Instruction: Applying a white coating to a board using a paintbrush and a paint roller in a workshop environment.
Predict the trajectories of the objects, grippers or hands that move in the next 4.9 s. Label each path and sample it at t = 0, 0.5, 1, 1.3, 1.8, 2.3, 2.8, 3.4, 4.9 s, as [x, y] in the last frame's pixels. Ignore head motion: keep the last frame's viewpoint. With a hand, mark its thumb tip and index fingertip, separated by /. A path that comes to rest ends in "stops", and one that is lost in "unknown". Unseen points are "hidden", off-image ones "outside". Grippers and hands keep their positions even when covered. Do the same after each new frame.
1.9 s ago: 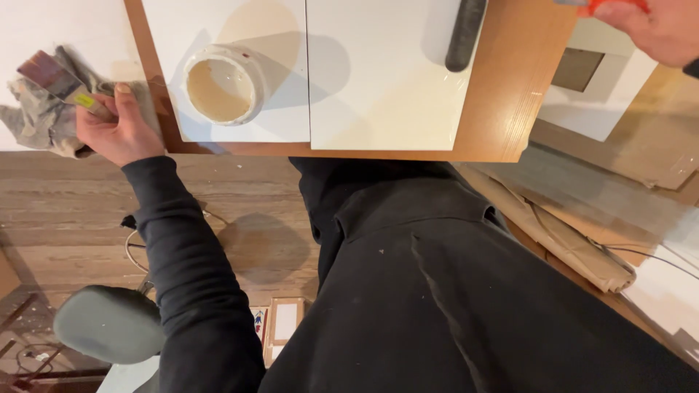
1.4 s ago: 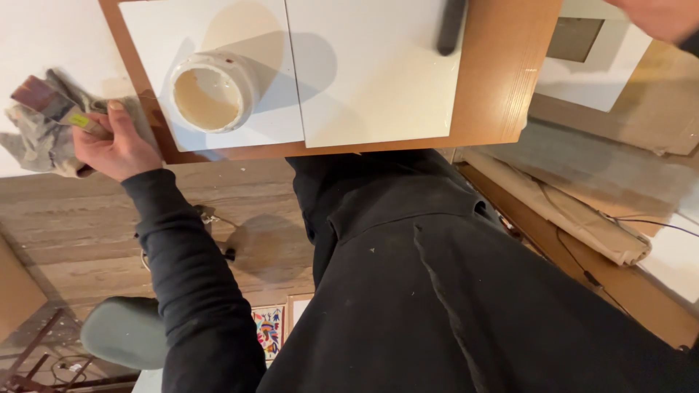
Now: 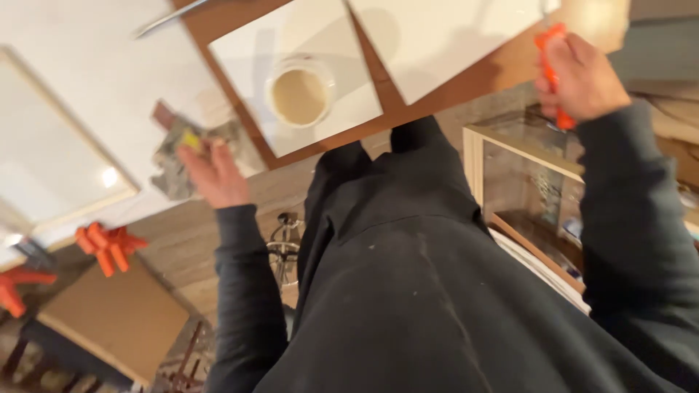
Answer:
wooden-handled paintbrush: [186, 135] [213, 80] [243, 75] stops
paint roller with orange handle: [548, 33] [543, 39] [548, 38] [545, 75] [593, 34] [609, 52] [627, 70] [556, 75] [547, 121]
glossy white board: [437, 33] [437, 33] [437, 33] [437, 33] [437, 33] [457, 49] [464, 65] [473, 80] [475, 95]
left hand: [211, 148]/[194, 137] [212, 97]/[201, 83] [216, 116]/[197, 104] [394, 141]/[385, 109] [413, 117]/[391, 82] [425, 117]/[399, 79] [439, 134]/[409, 91] [440, 137]/[424, 83] [434, 134]/[428, 79]
right hand: [553, 37]/[543, 60] [550, 44]/[533, 50] [553, 45]/[539, 63] [552, 82]/[539, 98] [599, 38]/[581, 46] unknown

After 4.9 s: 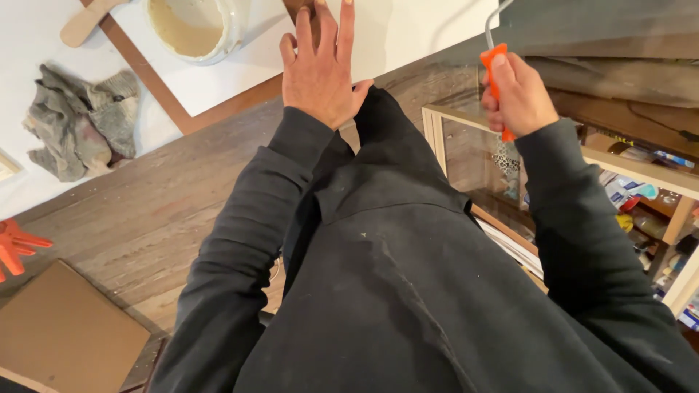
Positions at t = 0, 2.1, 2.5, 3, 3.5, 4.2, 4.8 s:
paint roller with orange handle: [491, 49] outside [553, 85] outside [533, 48] [539, 28] [542, 43]
glossy white board: [410, 27] [447, 27] [438, 14] [437, 8] outside outside outside
left hand: [368, 78]/outside [359, 67]/[364, 18] [385, 79]/outside [387, 83]/outside [388, 75]/outside [388, 73]/outside [391, 74]/outside
right hand: [503, 64]/[489, 80] outside [578, 90]/[553, 96] outside/[515, 4] [542, 52]/[524, 71] [551, 30]/[527, 48] [549, 42]/[529, 64]

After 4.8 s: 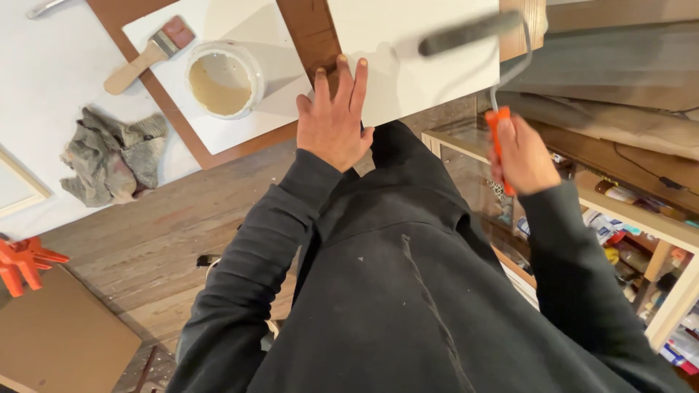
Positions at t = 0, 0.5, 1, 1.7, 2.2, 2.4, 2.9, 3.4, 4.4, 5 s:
paint roller with orange handle: [496, 110] [499, 92] [502, 86] [467, 77] [465, 108] [453, 51] [488, 185] [494, 213] hidden hidden
glossy white board: [417, 50] [421, 49] [424, 64] [435, 73] [425, 65] [415, 72] [431, 72] outside stops
left hand: [366, 127]/[359, 58] [369, 126]/[358, 55] [370, 124]/[361, 55] [374, 131]/[361, 60] [373, 128]/[356, 59] [372, 127]/[357, 59] [379, 126]/[359, 59] [375, 166]/[366, 153] [322, 188]/[317, 192] [339, 187]/[335, 178]
right hand: [500, 112]/[487, 125] [506, 91]/[493, 111] [511, 97]/[495, 108] [474, 85]/[462, 103] [470, 111]/[460, 132] [459, 35]/[452, 60] [495, 191]/[481, 196] [500, 217]/[488, 224] [550, 253]/[561, 252] [579, 233]/[592, 231]

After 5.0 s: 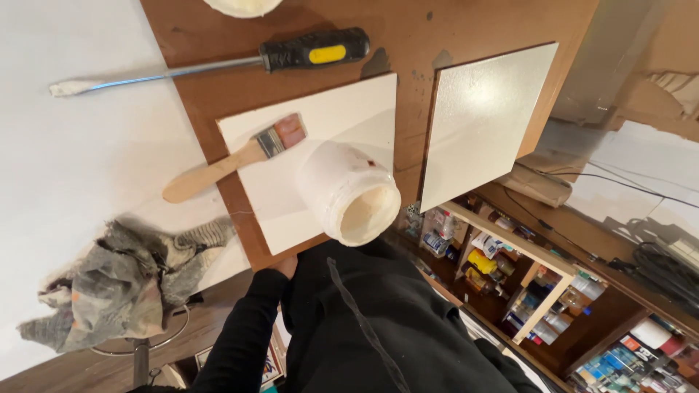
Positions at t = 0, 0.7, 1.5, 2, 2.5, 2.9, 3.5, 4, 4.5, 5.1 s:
left hand: [293, 241]/[285, 229] [283, 239]/[274, 227] [262, 227]/[255, 220] [262, 233]/[260, 228] [268, 237]/[265, 232] [248, 231]/[241, 228] [285, 221]/[279, 209] [296, 207]/[291, 199] [272, 196]/[267, 190] [230, 201]/[220, 196]
right hand: [499, 289]/[506, 287] [492, 305]/[498, 302] [472, 336]/[475, 333] [484, 328]/[487, 324] [497, 325]/[500, 321] [548, 330]/[549, 327] [590, 271]/[590, 269] [580, 251]/[580, 249] [505, 229]/[504, 227] [439, 220]/[439, 218]

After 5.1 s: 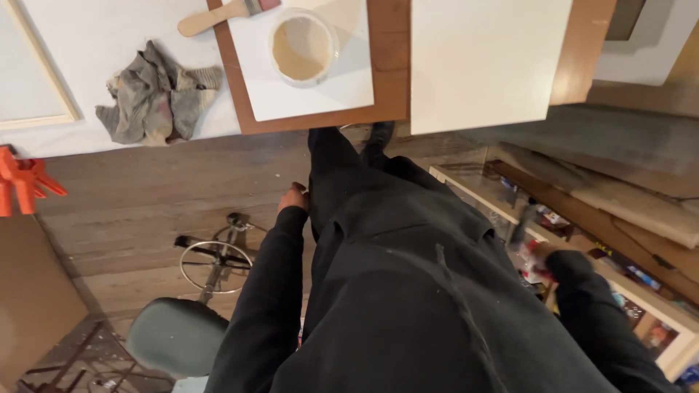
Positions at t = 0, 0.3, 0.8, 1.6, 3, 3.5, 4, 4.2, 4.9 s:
wooden-handled paintbrush: [227, 12] [227, 12] [227, 12] [227, 12] [243, 34] [251, 37] [252, 35] [250, 35] [254, 30]
paint roller with orange handle: [529, 242] [680, 193] [463, 119] [424, 71] [405, 48] [408, 45] [409, 40] [406, 43] [385, 59]
left hand: [307, 194]/[300, 188] [295, 179]/[290, 179] [280, 149]/[273, 142] [217, 68]/[194, 34] [251, 75]/[239, 59] stops
right hand: [527, 261]/[528, 259] [631, 215]/[622, 223] [444, 142]/[443, 138] [396, 97]/[397, 100] [376, 71]/[378, 66] [379, 63]/[392, 44] [380, 60]/[383, 50] [380, 68]/[384, 59] [362, 87]/[374, 65]

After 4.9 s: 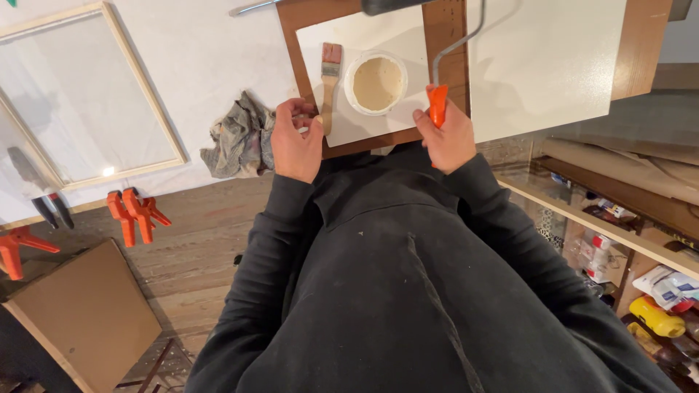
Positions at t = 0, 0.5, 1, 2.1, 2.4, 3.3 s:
paint roller with orange handle: [437, 86] [457, 70] [461, 75] [410, 98] [407, 99] [394, 102]
stained gray rag: [239, 139] [251, 135] [292, 141] [279, 135] stops
left hand: [316, 120]/[304, 102] [285, 141]/[260, 108] [305, 138]/[292, 137] [315, 149]/[305, 151] [331, 159]/[319, 162] [368, 169]/[358, 171]
right hand: [417, 115]/[426, 92] [435, 97]/[445, 80] [438, 102]/[450, 81] [395, 123]/[408, 128] [394, 125]/[409, 124] [405, 153]/[424, 139]

